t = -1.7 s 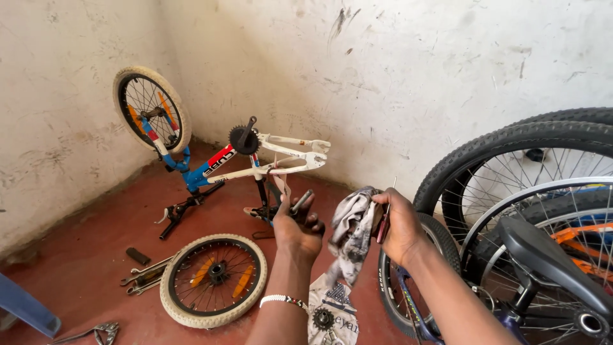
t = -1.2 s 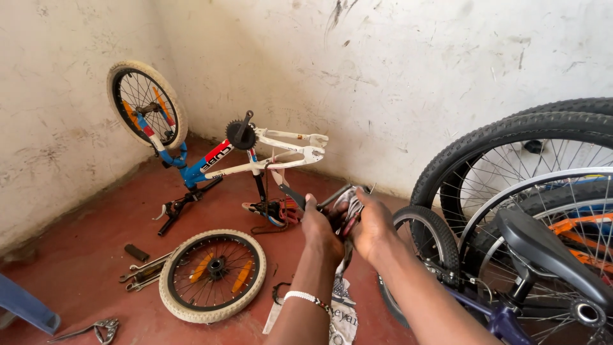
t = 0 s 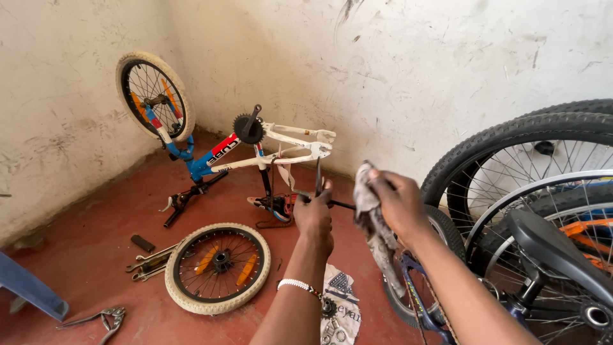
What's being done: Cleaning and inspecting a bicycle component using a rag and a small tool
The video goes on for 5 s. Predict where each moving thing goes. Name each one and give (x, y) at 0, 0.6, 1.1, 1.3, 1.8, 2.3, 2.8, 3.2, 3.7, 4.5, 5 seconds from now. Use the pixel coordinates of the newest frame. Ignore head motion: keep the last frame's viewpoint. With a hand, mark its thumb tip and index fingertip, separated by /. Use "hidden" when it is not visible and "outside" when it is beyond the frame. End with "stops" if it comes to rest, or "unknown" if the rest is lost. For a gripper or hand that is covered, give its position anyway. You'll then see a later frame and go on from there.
stained grey-white rag: (374, 222) (366, 276) (349, 252) (353, 237) (352, 259) (354, 269) (333, 257) (332, 239) (345, 253) (289, 235) (275, 248)
hub axle with black brake arm: (326, 199) (335, 198) (340, 195) (335, 195) (329, 201) (326, 201) (326, 198) (325, 203) (329, 206) (284, 193) (258, 202)
thin metal pick tool: hidden hidden hidden hidden hidden hidden (302, 190) (303, 193) hidden hidden (231, 194)
left hand: (326, 183)/(317, 193) (326, 186)/(332, 200) (331, 174)/(342, 178) (324, 176)/(335, 182) (320, 186)/(324, 194) (321, 187)/(321, 202) (314, 181)/(325, 187) (311, 189)/(323, 190) (339, 196)/(336, 199) (280, 178)/(286, 180) (252, 184)/(258, 197)
right hand: (372, 174)/(360, 185) (343, 208)/(349, 219) (358, 186)/(362, 192) (339, 200)/(351, 192) (339, 208)/(346, 211) (335, 217)/(339, 218) (328, 207)/(323, 212) (333, 209)/(328, 220) (344, 207)/(344, 216) (299, 202)/(288, 209) (266, 214)/(271, 205)

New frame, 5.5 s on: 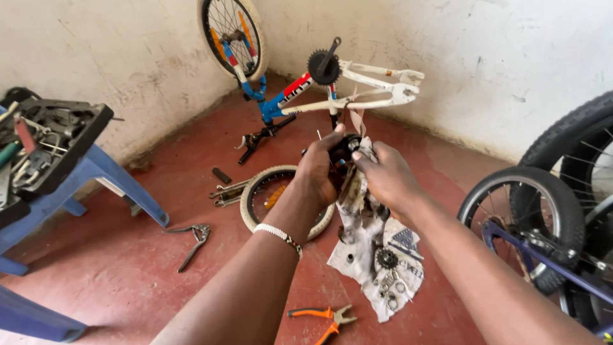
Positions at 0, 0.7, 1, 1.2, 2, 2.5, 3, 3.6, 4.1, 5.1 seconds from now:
stained grey-white rag: (360, 213) (351, 202) (361, 203) (367, 188) (359, 225) (356, 223) (363, 212) (365, 198) (366, 204) (372, 181)
hub axle with black brake arm: (349, 147) (349, 143) (366, 142) (367, 141) (354, 160) (357, 157) (349, 160) (351, 148) (362, 156) (363, 154)
thin metal pick tool: (319, 136) (319, 138) (330, 156) (335, 165) (326, 142) (334, 136) (323, 142) (320, 134) (332, 138) (333, 139)
left hand: (349, 122)/(354, 136) (343, 126)/(357, 126) (355, 129)/(362, 160) (349, 132)/(348, 159) (347, 145)/(340, 158) (353, 135)/(352, 146) (342, 135)/(345, 149) (338, 124)/(353, 121) (358, 128)/(368, 126) (357, 125)/(370, 123)
right hand: (357, 153)/(361, 159) (362, 146)/(348, 158) (380, 142)/(371, 154) (387, 145)/(377, 154) (360, 174)/(364, 182) (368, 163)/(365, 177) (356, 172)/(362, 186) (352, 168)/(369, 146) (365, 160)/(377, 151) (367, 166)/(376, 155)

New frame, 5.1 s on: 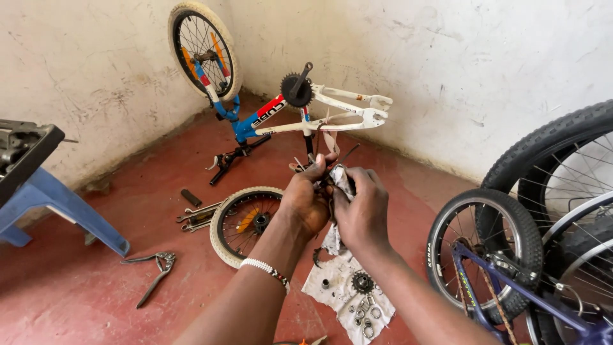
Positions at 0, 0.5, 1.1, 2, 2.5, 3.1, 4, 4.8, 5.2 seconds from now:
stained grey-white rag: (337, 206) (335, 231) (362, 221) (344, 239) (330, 239) (342, 239) (340, 230) (345, 220) (347, 227)
hub axle with black brake arm: (329, 179) (323, 183) (329, 176) (335, 187) (337, 186) (342, 184) (342, 178) stops
thin metal pick tool: (300, 165) (296, 162) (296, 160) hidden hidden hidden hidden hidden (314, 156)
left hand: (322, 152)/(335, 150) (316, 153)/(327, 150) (314, 153)/(328, 150) (332, 159)/(342, 161) (335, 159)/(341, 164) (337, 158)/(346, 162) (333, 153)/(342, 156) (342, 149)/(348, 154) (339, 148)/(349, 150)
right hand: (332, 192)/(341, 181) (339, 191)/(343, 193) (355, 186)/(370, 180) (345, 183)/(345, 195) (346, 188)/(349, 209) (352, 184)/(358, 212) (350, 174)/(351, 183) (354, 180)/(348, 192) (359, 180)/(353, 179)

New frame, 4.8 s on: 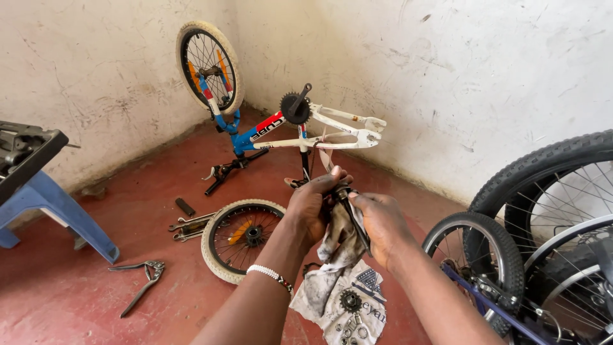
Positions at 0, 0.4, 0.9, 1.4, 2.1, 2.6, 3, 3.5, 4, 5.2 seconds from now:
stained grey-white rag: (340, 235) (342, 242) (339, 247) (353, 262) (346, 247) (343, 217) (350, 292) (349, 246) (365, 245) (356, 255)
hub axle with black brake arm: (342, 194) (341, 193) (341, 198) (340, 197) (334, 194) (341, 205) (337, 206) (336, 198) (339, 197) (344, 193)
thin metal pick tool: hidden (312, 172) (306, 173) (300, 174) (299, 180) (315, 187) (313, 186) (295, 176) (297, 177) (314, 178)
left hand: (339, 167)/(344, 172) (336, 165)/(346, 167) (342, 167)/(349, 173) (333, 168)/(340, 175) (330, 177)/(325, 188) (340, 193)/(332, 201) (333, 192)/(327, 199) (328, 171)/(328, 184) (337, 167)/(343, 180) (338, 172)/(340, 189)
right hand: (350, 197)/(344, 208) (354, 197)/(349, 195) (348, 200)/(344, 205) (352, 199)/(357, 209) (341, 205)/(342, 195) (343, 215)/(351, 205) (349, 228)/(349, 211) (368, 203)/(367, 201) (357, 202)/(367, 192) (352, 209)/(354, 194)

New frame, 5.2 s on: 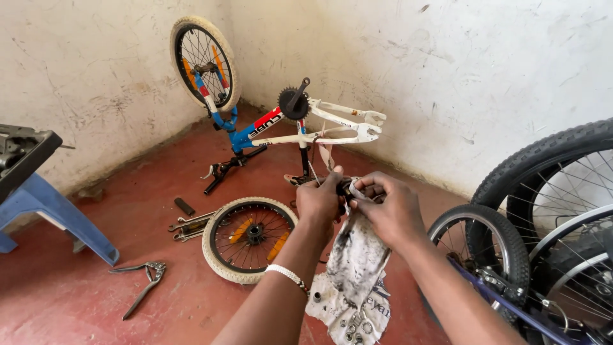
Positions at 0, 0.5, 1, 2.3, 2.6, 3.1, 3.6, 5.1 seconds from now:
stained grey-white rag: (358, 251) (357, 251) (358, 269) (356, 259) (358, 234) (365, 230) (354, 243) (353, 240)
hub axle with black brake arm: (345, 189) (355, 186) (357, 191) (356, 191) (350, 188) (356, 185) stops
thin metal pick tool: (314, 174) (332, 172) (334, 175) (331, 174) (314, 174) (320, 169) (327, 167) (322, 168)
left hand: (339, 168)/(341, 185) (346, 171)/(353, 183) (349, 176)/(354, 186) (344, 174)/(352, 185) (332, 169)/(349, 179) (339, 158)/(357, 168) (349, 159)/(364, 172) (343, 159)/(361, 170)
right hand: (353, 206)/(355, 190) (359, 198)/(365, 185) (359, 201)/(368, 193) (360, 209)/(366, 201) (367, 194)/(373, 193) (379, 185)/(372, 180) (369, 191)/(370, 189) (366, 195)/(369, 187)

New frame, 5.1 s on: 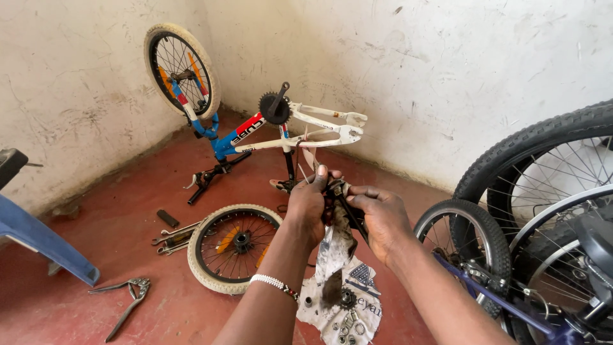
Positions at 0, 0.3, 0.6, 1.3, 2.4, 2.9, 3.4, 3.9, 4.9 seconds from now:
stained grey-white rag: (336, 244) (333, 246) (336, 249) (332, 249) hidden (236, 303) (224, 298) stops
hub axle with black brake arm: (338, 193) (334, 193) (335, 196) (338, 199) (276, 301) (292, 283) (266, 278) (235, 272) (235, 272)
thin metal pick tool: (304, 173) (303, 176) (306, 175) (307, 174) (278, 253) (275, 247) hidden hidden (311, 239)
small dark metal sleeve: (307, 302) (307, 302) (307, 302) (307, 302) (307, 302) (307, 302) (307, 302) (277, 243) (298, 225)
left hand: (324, 163)/(342, 174) (322, 164)/(339, 173) (323, 167)/(337, 177) (324, 168)/(340, 183) (283, 262)/(277, 272) (282, 262)/(276, 267) (259, 264)/(252, 259) (277, 253)/(282, 236) (297, 211)/(313, 210)
right hand: (348, 198)/(351, 190) (340, 193)/(346, 185) (335, 193)/(336, 193) (348, 197)/(353, 203) (292, 283)/(277, 296) (283, 293)/(281, 282) (304, 280)/(309, 278) (340, 280)/(340, 277) (329, 266)/(328, 264)

